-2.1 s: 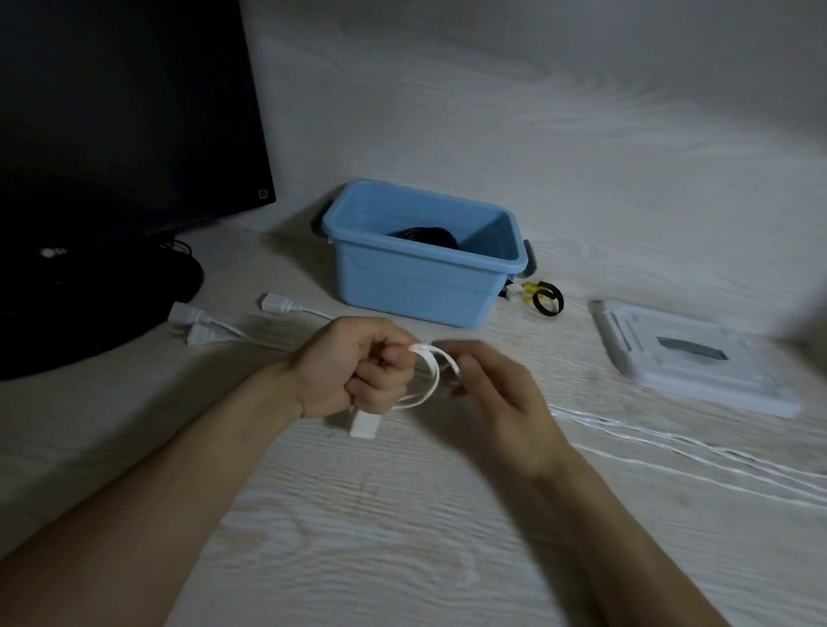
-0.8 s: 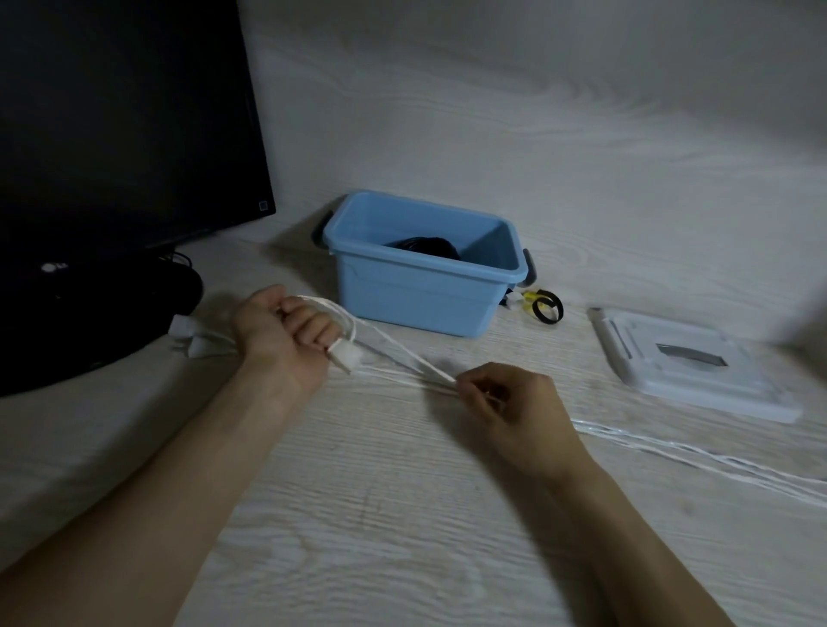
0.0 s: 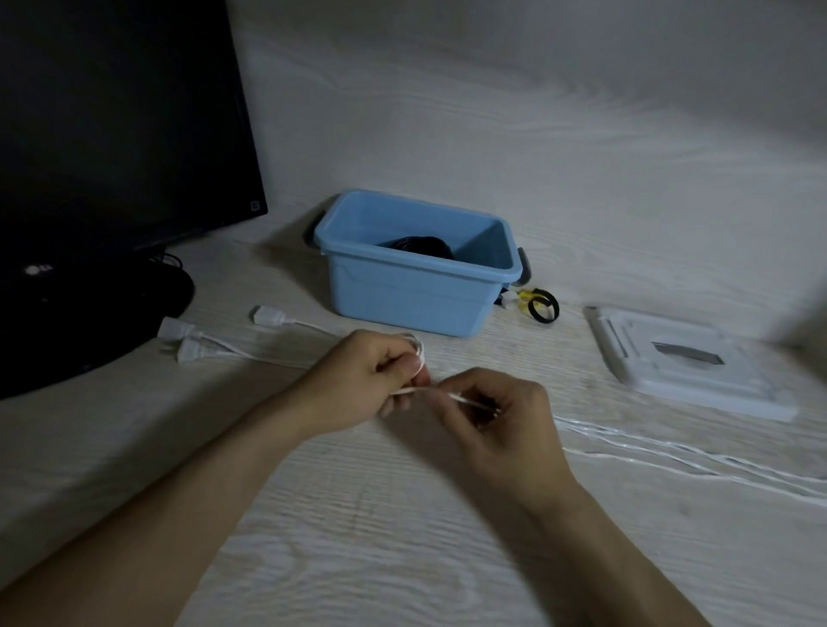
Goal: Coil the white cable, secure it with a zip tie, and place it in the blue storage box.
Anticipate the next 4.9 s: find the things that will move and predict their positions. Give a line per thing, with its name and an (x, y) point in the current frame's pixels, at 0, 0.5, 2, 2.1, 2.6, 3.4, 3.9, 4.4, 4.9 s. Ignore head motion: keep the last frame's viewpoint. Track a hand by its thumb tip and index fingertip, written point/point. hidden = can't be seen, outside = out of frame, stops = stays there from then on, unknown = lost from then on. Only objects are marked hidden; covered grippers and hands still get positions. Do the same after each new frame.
white power cable: (420, 375) (424, 368) (402, 343) (400, 337) (305, 297) (395, 329) (409, 349) (397, 356) (361, 307)
left hand: (418, 356)/(418, 389) (426, 347)/(401, 388) (360, 303)/(371, 325) (357, 295)/(372, 316) (244, 276)/(244, 282) (391, 334)/(406, 344) (413, 357)/(392, 378) (399, 330)/(371, 345) (307, 268)/(312, 285)
right hand: (425, 390)/(429, 401) (440, 376)/(425, 389) (463, 376)/(456, 378) (471, 372)/(466, 372) (467, 371)/(463, 372) (485, 353)/(471, 375) (504, 339)/(497, 355) (513, 337)/(508, 355) (439, 397)/(421, 381)

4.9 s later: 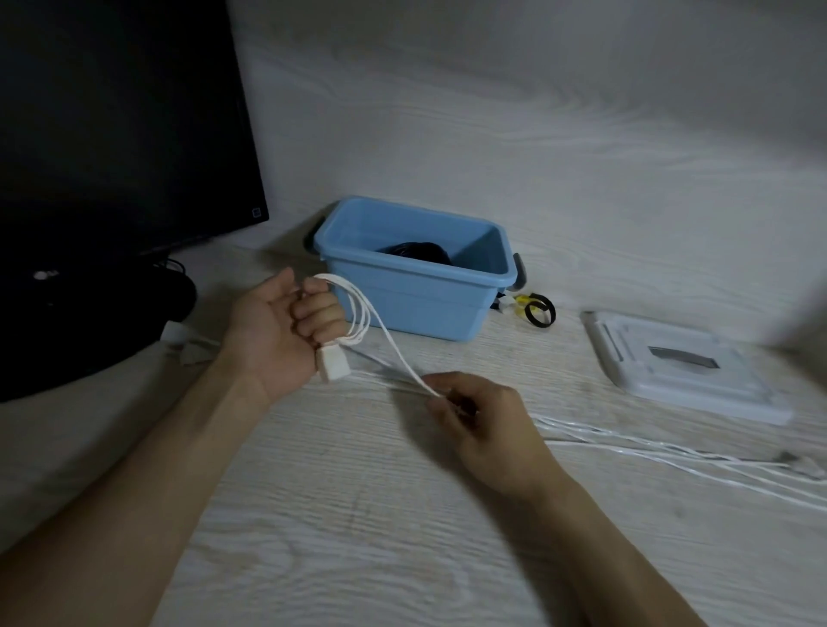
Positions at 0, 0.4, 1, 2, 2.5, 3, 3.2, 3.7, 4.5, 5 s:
white power cable: (358, 310) (355, 339) (423, 388) (356, 343) (438, 366) (426, 402) (414, 377) (376, 324) (357, 324) (443, 380)
left hand: (305, 273)/(310, 289) (356, 299)/(369, 290) (434, 363)/(425, 410) (344, 299)/(350, 296) (437, 376)/(428, 403) (437, 365)/(399, 409) (408, 328)/(377, 374) (328, 290)/(340, 304) (351, 293)/(369, 287) (441, 368)/(435, 406)
right hand: (434, 399)/(416, 383) (406, 437)/(366, 401) (443, 377)/(448, 370) (395, 431)/(366, 404) (442, 391)/(476, 373) (442, 379)/(453, 373) (461, 359)/(461, 360) (455, 368)/(451, 376) (404, 419)/(390, 404) (461, 367)/(472, 344)

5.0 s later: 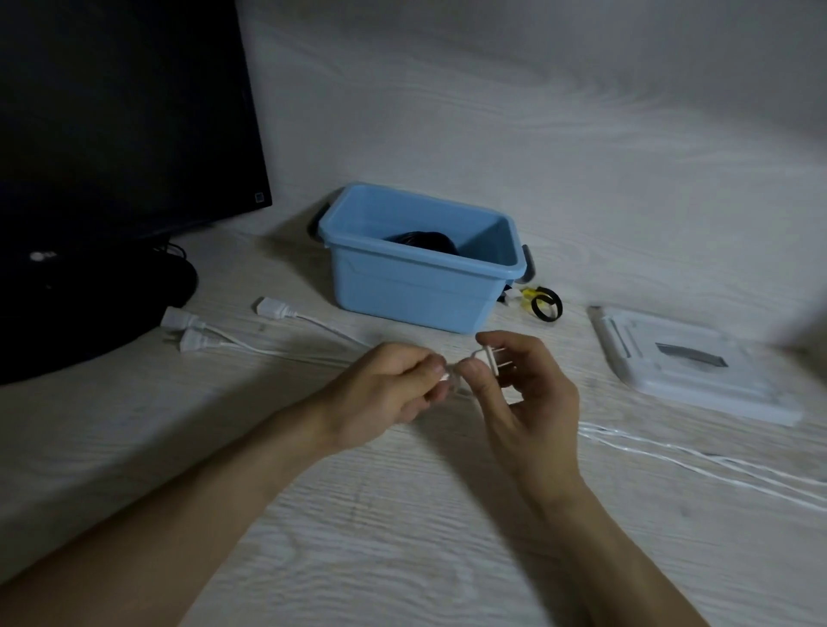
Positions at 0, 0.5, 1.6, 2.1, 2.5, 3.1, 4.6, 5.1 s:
white power cable: (448, 372) (406, 367) (392, 367) (408, 374) (404, 375) (406, 377) (422, 366) (420, 374)
white cable tie strap: (513, 296) (513, 296) hidden (510, 346) (560, 337) (556, 339) (459, 376) (430, 385)
yellow cable tie strap: (530, 297) (530, 297) (513, 305) (525, 313) (536, 319) (535, 340) (505, 333) (505, 333)
black cable tie strap: (547, 305) (547, 305) hidden (496, 381) (525, 369) stops
left hand: (447, 359)/(440, 399) (396, 310)/(377, 347) (386, 316)/(366, 349) (403, 320)/(382, 359) (404, 321)/(380, 358) (405, 321)/(379, 358) (423, 343)/(437, 361) (435, 352)/(445, 362)
right hand: (468, 359)/(480, 336) (489, 357)/(491, 345) (530, 305)/(527, 296) (513, 343)/(512, 334) (536, 326)/(543, 334) (557, 338)/(555, 357) (437, 359)/(442, 372) (412, 406)/(398, 386)

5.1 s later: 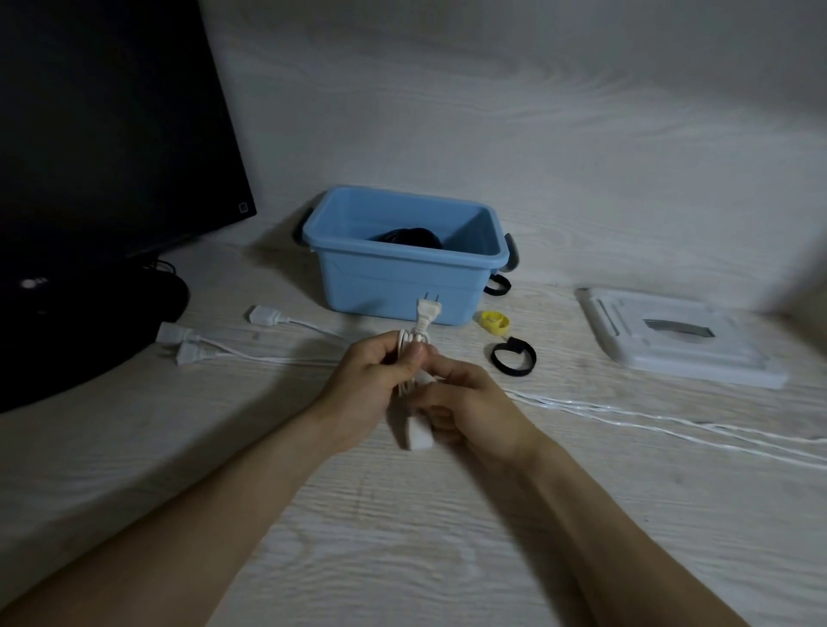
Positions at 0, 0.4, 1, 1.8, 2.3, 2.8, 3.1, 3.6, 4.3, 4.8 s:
white power cable: (413, 368) (422, 375) (421, 364) (451, 345) (437, 374) (438, 359) (407, 364) (428, 400) (433, 410) (445, 384)
white cable tie strap: (424, 378) (437, 385) (448, 387) (462, 388) (473, 388) (452, 379) (432, 363) (453, 353) (448, 357) (441, 355)
left hand: (425, 345)/(436, 355) (433, 355)/(442, 366) (429, 352)/(444, 355) (438, 350)/(451, 328) (435, 360)/(464, 375) (432, 360)/(444, 353) (425, 361)/(437, 362) (439, 375)/(416, 402) (435, 383)/(413, 403) (401, 353)/(425, 343)
right hand: (407, 399)/(393, 381) (396, 391)/(403, 390) (426, 363)/(410, 380) (443, 340)/(424, 369) (448, 358)/(458, 400) (439, 384)/(428, 385) (425, 398)/(429, 387) (451, 360)/(449, 353) (442, 360)/(454, 376) (440, 351)/(426, 364)

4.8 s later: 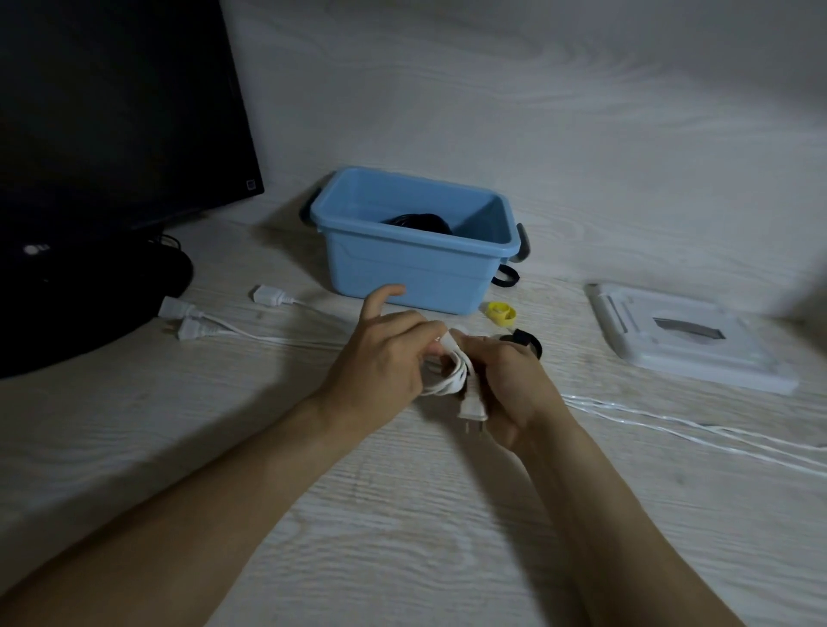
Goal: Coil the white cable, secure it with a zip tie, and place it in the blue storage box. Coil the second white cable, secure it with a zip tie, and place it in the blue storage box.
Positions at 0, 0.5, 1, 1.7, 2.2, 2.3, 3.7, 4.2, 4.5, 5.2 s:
white power cable: (450, 372) (456, 379) (432, 375) (426, 388) (432, 393) (434, 396) (424, 375) (422, 306) (421, 195) (444, 213)
white cable tie strap: (447, 343) (454, 353) (439, 360) (439, 351) (452, 346) (451, 348) (441, 353) (438, 275) (444, 169) hidden
left hand: (406, 338)/(432, 330) (435, 335)/(449, 349) (435, 342)/(440, 342) (432, 351)/(438, 355) (439, 352)/(445, 364) (442, 358)/(449, 364) (447, 341)/(448, 380) (414, 297)/(432, 312) (414, 179)/(426, 168) (490, 216)/(489, 218)
right hand: (446, 339)/(431, 351) (456, 358)/(444, 365) (446, 352)/(459, 318) (448, 352)/(446, 350) (458, 341)/(457, 347) (457, 344)/(456, 349) (455, 348)/(449, 344) (489, 320)/(503, 295) (489, 329)/(489, 318) (488, 342)/(487, 331)

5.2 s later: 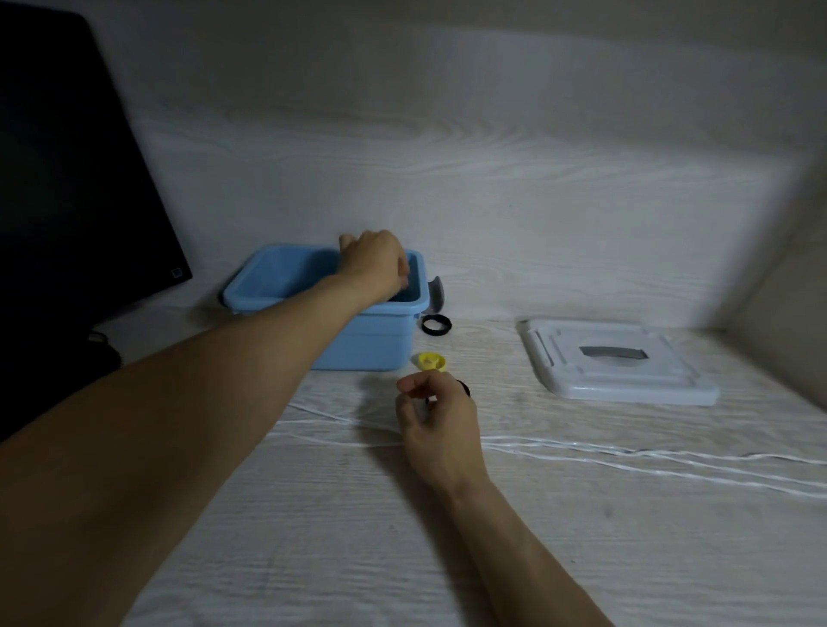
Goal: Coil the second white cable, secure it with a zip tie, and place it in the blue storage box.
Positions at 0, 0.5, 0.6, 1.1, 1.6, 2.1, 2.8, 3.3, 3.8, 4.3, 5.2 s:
white power cable: (357, 278) (377, 282) stops
white power cable: (342, 418) (342, 418) (342, 418) (279, 437) (244, 394) (262, 368) (202, 407) (201, 479) (216, 478) (181, 484) (211, 451)
left hand: (402, 275)/(402, 276) (379, 330)/(363, 340) (358, 362)/(336, 377) (314, 425)/(327, 409) (289, 369)/(268, 385) (269, 345)/(254, 386) (234, 365)/(215, 382) (324, 409)/(348, 405) (341, 441)/(300, 484) (324, 429)/(327, 464) (322, 404)/(319, 446)
right hand: (404, 397)/(398, 388) (389, 405)/(388, 399) (377, 421)/(376, 404) (354, 432)/(346, 420) (382, 374)/(408, 400) (466, 339)/(468, 364) (356, 430)/(360, 444) (324, 460)/(317, 463) (316, 472)/(320, 418) (332, 426)/(334, 438) (368, 389)/(364, 400)

